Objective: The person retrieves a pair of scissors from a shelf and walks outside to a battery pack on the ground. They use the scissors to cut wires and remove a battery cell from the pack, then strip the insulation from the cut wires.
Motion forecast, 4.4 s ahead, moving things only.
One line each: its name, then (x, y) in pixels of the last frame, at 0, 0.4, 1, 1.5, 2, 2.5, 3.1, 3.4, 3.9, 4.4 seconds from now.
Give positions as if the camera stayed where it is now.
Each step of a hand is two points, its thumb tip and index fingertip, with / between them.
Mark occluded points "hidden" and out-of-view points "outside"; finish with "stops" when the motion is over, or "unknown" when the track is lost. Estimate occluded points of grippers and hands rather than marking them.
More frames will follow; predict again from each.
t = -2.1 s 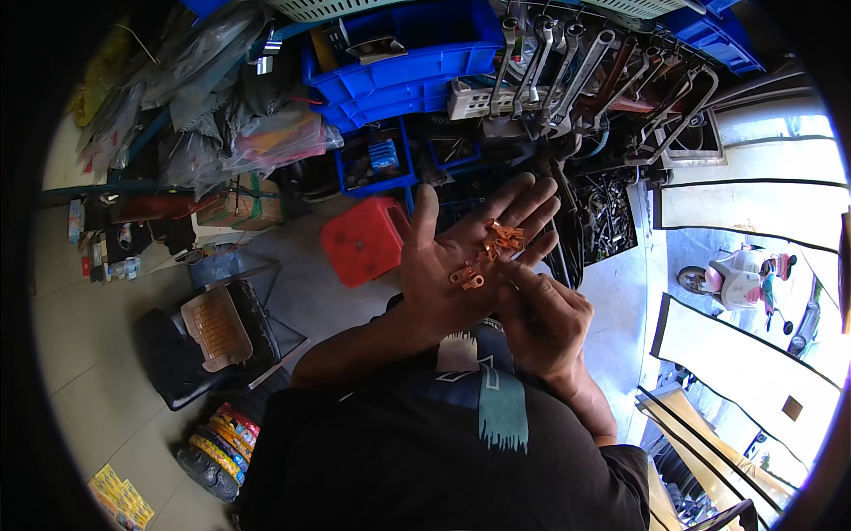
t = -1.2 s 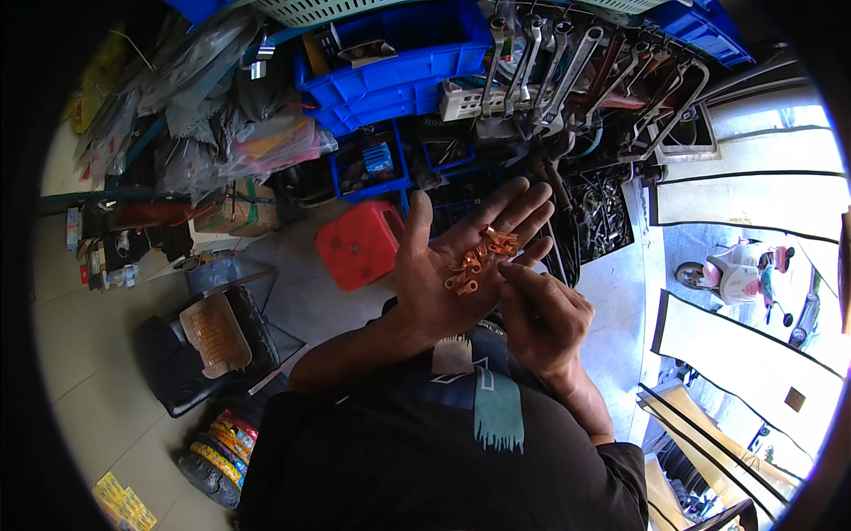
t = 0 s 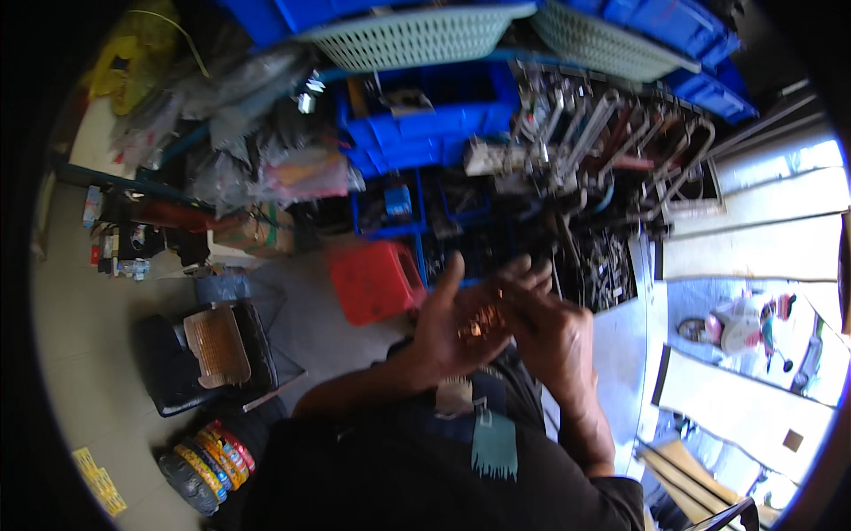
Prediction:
copper ring terminals: (481, 323) (434, 317) (400, 332) (377, 342) (553, 349) hidden hidden hidden hidden hidden
yellow plastic curtain strip: hidden hidden hidden hidden hidden (717, 504) (717, 504) outside outside outside
left hand: (448, 255)/(529, 262) (410, 271)/(455, 267) (371, 326)/(376, 356) (369, 319)/(374, 318) (566, 318)/(582, 337) (652, 405)/(649, 407) (684, 443)/(686, 441) (674, 482)/(673, 481) (634, 483)/(632, 482) outside
right hand: (507, 308)/(502, 284) (482, 176)/(477, 200) (441, 52)/(431, 42) (466, 86)/(454, 75) (585, 372)/(587, 362) (630, 459)/(632, 462) (698, 487)/(695, 488) (725, 505)/(723, 506) outside outside

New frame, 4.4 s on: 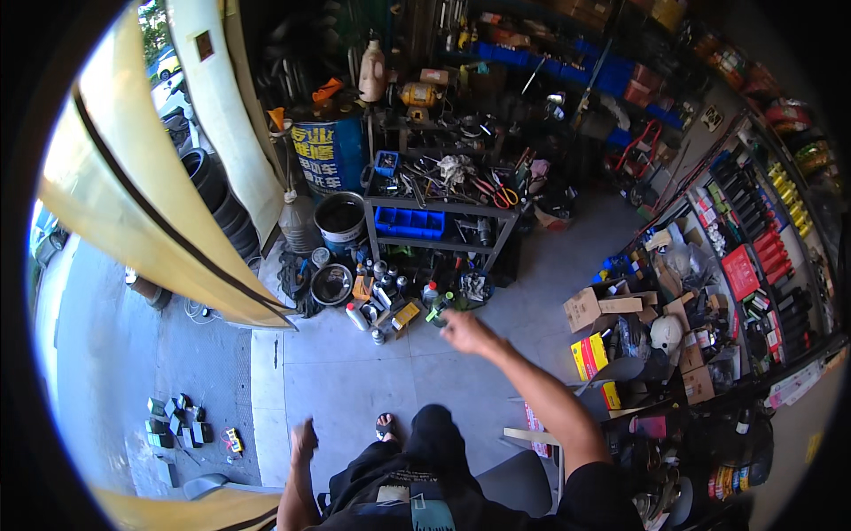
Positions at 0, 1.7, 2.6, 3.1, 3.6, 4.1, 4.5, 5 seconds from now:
red-handled scissors: (499, 194) (499, 194) (308, 520) outside hidden outside outside outside
dirty rag: (453, 170) (453, 170) outside outside outside outside outside outside
left hand: (313, 426)/(314, 426) (395, 418)/(408, 421) (290, 520)/(294, 510) outside outside outside outside outside
right hand: (442, 333)/(443, 318) (499, 180)/(507, 182) (303, 507)/(296, 512) outside unknown

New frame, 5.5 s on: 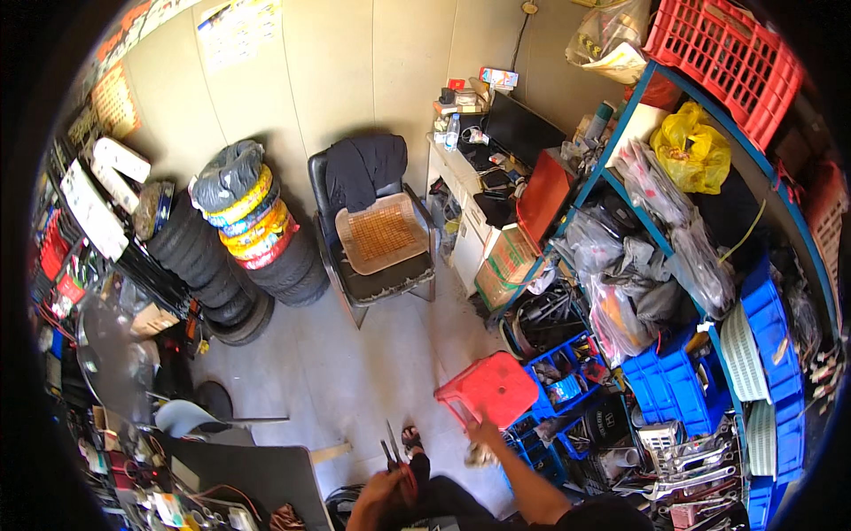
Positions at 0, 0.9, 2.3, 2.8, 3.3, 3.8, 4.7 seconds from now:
red-handled scissors: (399, 462) (323, 407) (355, 285) (390, 315) (432, 348) outside hidden
dirty rag: (479, 453) hidden (420, 436) (360, 461) (369, 477) outside outside
left hand: (402, 470)/(405, 477) (322, 372)/(327, 386) (370, 257)/(362, 261) (355, 271)/(353, 272) (433, 359)/(427, 353) outside outside
right hand: (465, 428)/(476, 409) (513, 249)/(512, 234) (443, 395)/(444, 401) (375, 440)/(375, 447) (379, 488)/(375, 489) outside outside

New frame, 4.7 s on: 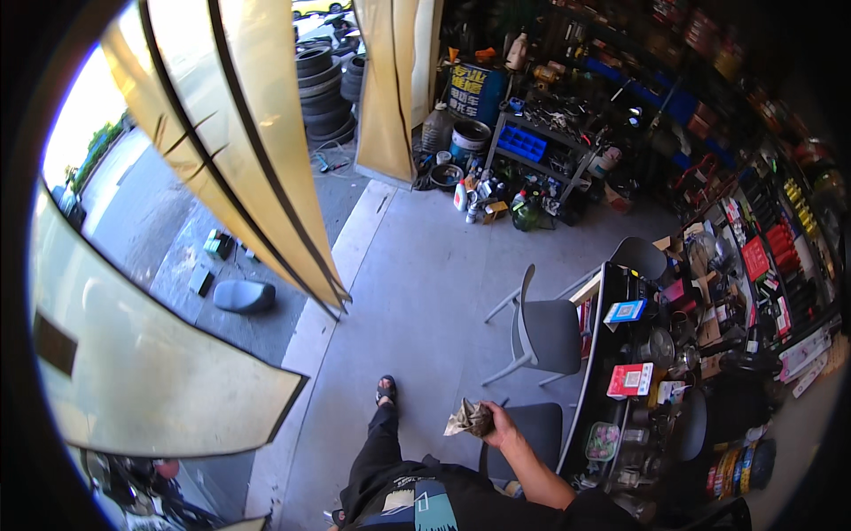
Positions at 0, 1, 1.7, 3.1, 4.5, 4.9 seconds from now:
red-handled scissors: hidden (360, 256) (343, 139) (249, 144) (222, 221) (224, 223)
red-handled pliers: hidden hidden (341, 126) hidden (216, 220) (211, 213)
dirty rag: (469, 419) (514, 147) hidden hidden hidden hidden
left hand: (342, 510)/(347, 517) (372, 253)/(373, 261) (346, 137)/(350, 140) (248, 142)/(253, 147) (233, 215)/(233, 218) (233, 210)/(229, 214)
right hand: (482, 402)/(471, 405) (524, 142)/(521, 142) (360, 143)/(359, 150) (245, 145)/(246, 151) (223, 219)/(221, 223) (226, 218)/(227, 224)

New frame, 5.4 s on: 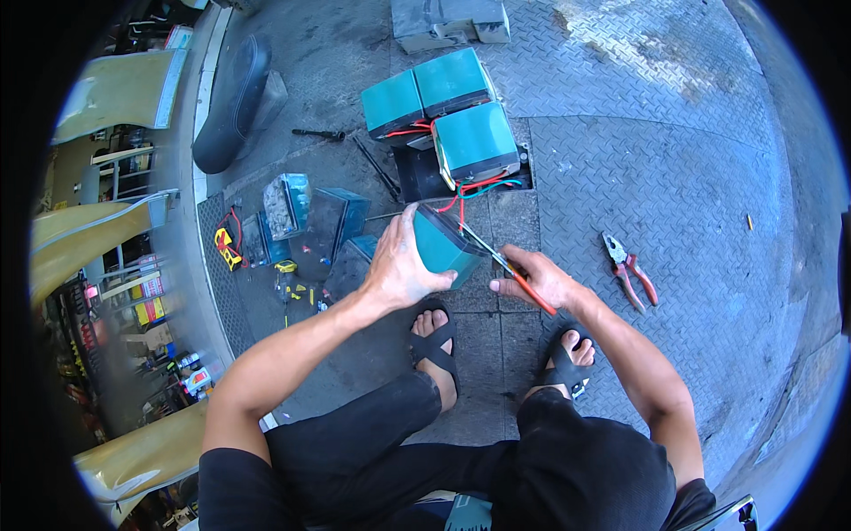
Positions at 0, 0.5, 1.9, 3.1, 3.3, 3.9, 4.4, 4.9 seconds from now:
red-handled scissors: (505, 265) (472, 266) (469, 270) (514, 310) (498, 305) (503, 288) (491, 297) (493, 297)
teal-topped battery cell: (443, 247) (412, 240) (419, 240) (451, 283) stops
left hand: (447, 276)/(409, 203) (409, 277)/(404, 200) (414, 275)/(407, 198) (444, 317)/(448, 250) (445, 312)/(448, 247) (446, 312)/(443, 242) stops
right hand: (489, 289)/(504, 269) (459, 288)/(473, 253) (447, 281)/(479, 271) (498, 325)/(513, 322) (498, 326)/(499, 300) (503, 307)/(512, 278) (488, 307)/(494, 289) (488, 305)/(499, 293)

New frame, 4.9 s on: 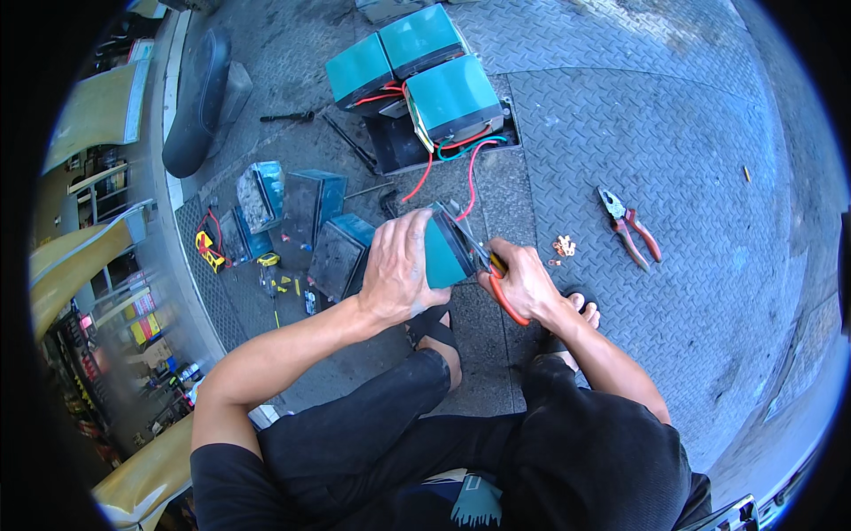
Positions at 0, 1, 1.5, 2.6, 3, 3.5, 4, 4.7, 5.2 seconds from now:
red-handled scissors: (488, 265) (484, 267) (522, 267) (553, 247) (550, 263) (555, 250) (552, 193) (533, 144) (540, 129)
teal-topped battery cell: (443, 250) (438, 254) (431, 246) (425, 281) (421, 280) (357, 326) (324, 365) (293, 362) (293, 362)
pinkish-red wire: (471, 179) (471, 179) (471, 179) (471, 179) (471, 179) (471, 179) (471, 179) (475, 151) (478, 146)
left hand: (440, 286)/(428, 209) (438, 286)/(427, 213) (445, 278)/(433, 201) (418, 320)/(391, 262) (437, 332)/(409, 262) (393, 363)/(351, 301) (325, 358)/(322, 377) (458, 158)/(452, 158) (472, 162)/(471, 169)
right hand: (484, 274)/(494, 261) (485, 276)/(498, 268) (523, 289)/(528, 277) (563, 263)/(560, 233) (558, 279)/(553, 248) (562, 261)/(555, 235) (558, 205)/(548, 180) (548, 159)/(534, 142) (550, 148)/(550, 133)

